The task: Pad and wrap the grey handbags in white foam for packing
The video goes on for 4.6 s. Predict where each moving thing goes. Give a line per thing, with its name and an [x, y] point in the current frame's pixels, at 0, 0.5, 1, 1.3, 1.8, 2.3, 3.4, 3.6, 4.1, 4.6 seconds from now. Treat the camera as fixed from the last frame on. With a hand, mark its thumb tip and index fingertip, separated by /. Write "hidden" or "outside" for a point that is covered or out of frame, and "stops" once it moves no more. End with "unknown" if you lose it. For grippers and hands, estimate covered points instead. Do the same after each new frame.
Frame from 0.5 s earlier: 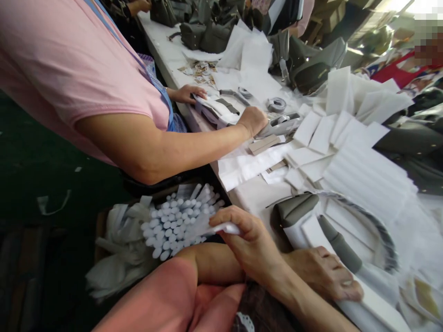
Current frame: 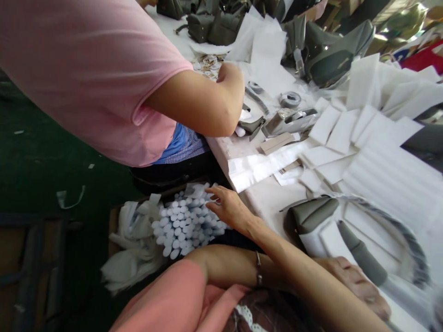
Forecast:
grey handbag with foam padding: hidden [343, 243] [381, 266] [387, 270] [396, 266] [408, 262] [366, 262] [361, 263] [359, 259] [357, 254]
thin white wrapping strip: outside outside outside outside outside outside outside outside [362, 267] [397, 288]
right hand: [208, 205]/[203, 192] outside outside outside outside outside outside outside [382, 270]/[387, 262] [435, 306]/outside

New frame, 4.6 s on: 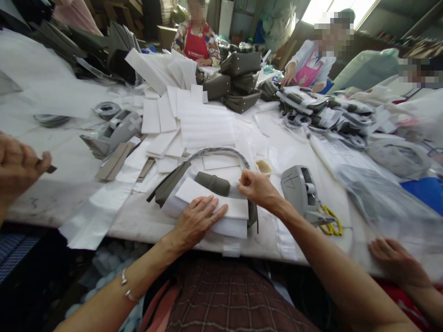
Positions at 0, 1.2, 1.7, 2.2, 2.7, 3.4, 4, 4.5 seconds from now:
thin white wrapping strip: [236, 189] [240, 187] [238, 195] [238, 201] [241, 196] [238, 201] stops
left hand: [214, 219]/[226, 207] [229, 222]/[229, 206] [235, 219]/[232, 208] [230, 216]/[238, 204] [235, 218]/[238, 206] [234, 221]/[237, 208] [230, 219]/[239, 210] [231, 231]/[240, 209]
right hand: [241, 186]/[243, 187] [247, 193]/[244, 192] [239, 215]/[239, 225] [244, 198]/[244, 194] [243, 180]/[242, 180] [243, 209]/[238, 209] [241, 219]/[239, 217] [241, 238]/[234, 213]

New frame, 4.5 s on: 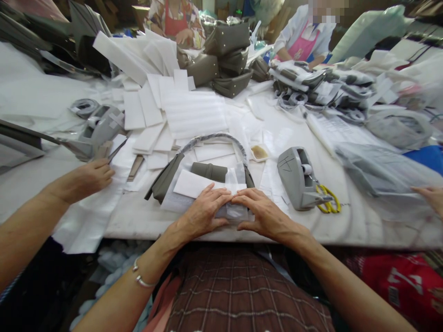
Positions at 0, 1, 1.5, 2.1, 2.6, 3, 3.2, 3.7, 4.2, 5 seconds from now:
left hand: [228, 220]/[235, 198] [230, 210]/[236, 200] [227, 208]/[235, 200] [222, 210]/[231, 211] [230, 211]/[233, 206] [230, 203]/[234, 203] [229, 199]/[233, 199] [229, 197]/[233, 196] [230, 203]/[232, 202] [119, 267]/[127, 262]
right hand: [238, 227]/[228, 203] [238, 217]/[234, 204] [238, 212]/[235, 213] [235, 218]/[232, 218] [249, 225]/[247, 225] [236, 223]/[238, 223] [238, 216]/[240, 216] [231, 235]/[238, 241] [241, 221]/[240, 218] [233, 218]/[236, 207]

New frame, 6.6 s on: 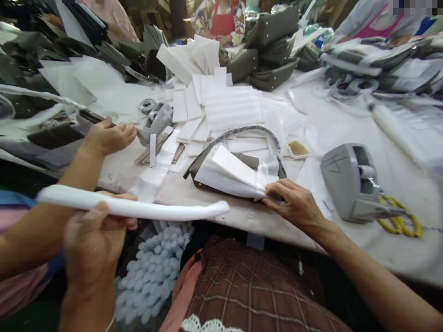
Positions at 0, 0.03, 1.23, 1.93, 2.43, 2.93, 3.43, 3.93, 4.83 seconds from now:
white foam rod: hidden hidden [225, 189] [240, 194] [241, 195] [243, 195] [244, 196] [243, 195] [236, 193]
right hand: [266, 198]/[268, 197] [266, 198]/[268, 197] [268, 201]/[265, 198] [267, 202]/[262, 198] [267, 205]/[263, 199] [264, 200]/[263, 199] [262, 230]/[250, 220] [263, 227]/[255, 228] [259, 180]/[262, 184]

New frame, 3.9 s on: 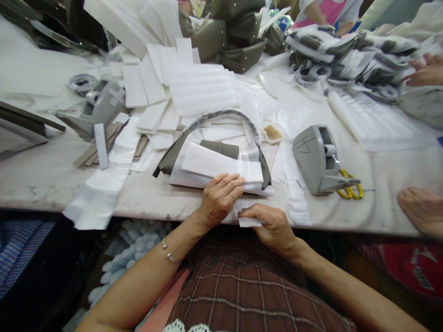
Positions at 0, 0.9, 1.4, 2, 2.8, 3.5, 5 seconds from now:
white foam rod: [225, 188] [217, 187] [216, 187] [216, 187] [217, 187] [216, 186] hidden
piece of clear tape: hidden hidden hidden hidden [359, 172] [355, 182] [239, 172]
left hand: [242, 192]/[246, 191] [242, 192]/[248, 185] [245, 193]/[249, 182] [245, 190]/[251, 182] [245, 189]/[251, 181] stops
right hand: [249, 218]/[241, 221] [240, 170]/[243, 173] [238, 164]/[246, 165] [350, 154]/[347, 155] [372, 168]/[376, 164] [363, 186]/[361, 192] [238, 169]/[243, 171]

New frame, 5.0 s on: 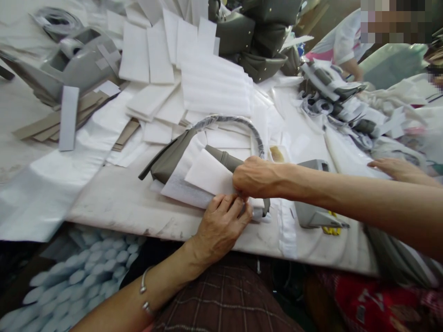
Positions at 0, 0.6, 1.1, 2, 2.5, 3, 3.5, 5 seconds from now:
grey handbag with foam padding: [210, 173] [213, 174] [220, 182] [233, 183] [231, 183] [232, 181] [234, 178] [224, 183]
thin white wrapping strip: [248, 197] [248, 189] [261, 187] stops
piece of clear tape: [242, 193] [247, 183] hidden hidden hidden hidden hidden hidden
left hand: [244, 216]/[251, 204] [244, 215]/[251, 207] [196, 179]/[194, 162] [194, 208]/[195, 198] [193, 211]/[201, 210] [194, 213]/[199, 210] [199, 208]/[214, 201] [189, 205]/[206, 199]
right hand: [241, 189]/[248, 194] [244, 178]/[240, 148] [228, 212]/[224, 187] [202, 204]/[202, 181] [207, 213]/[210, 183] [213, 201]/[211, 179] [211, 198]/[209, 176] [287, 191]/[287, 195]

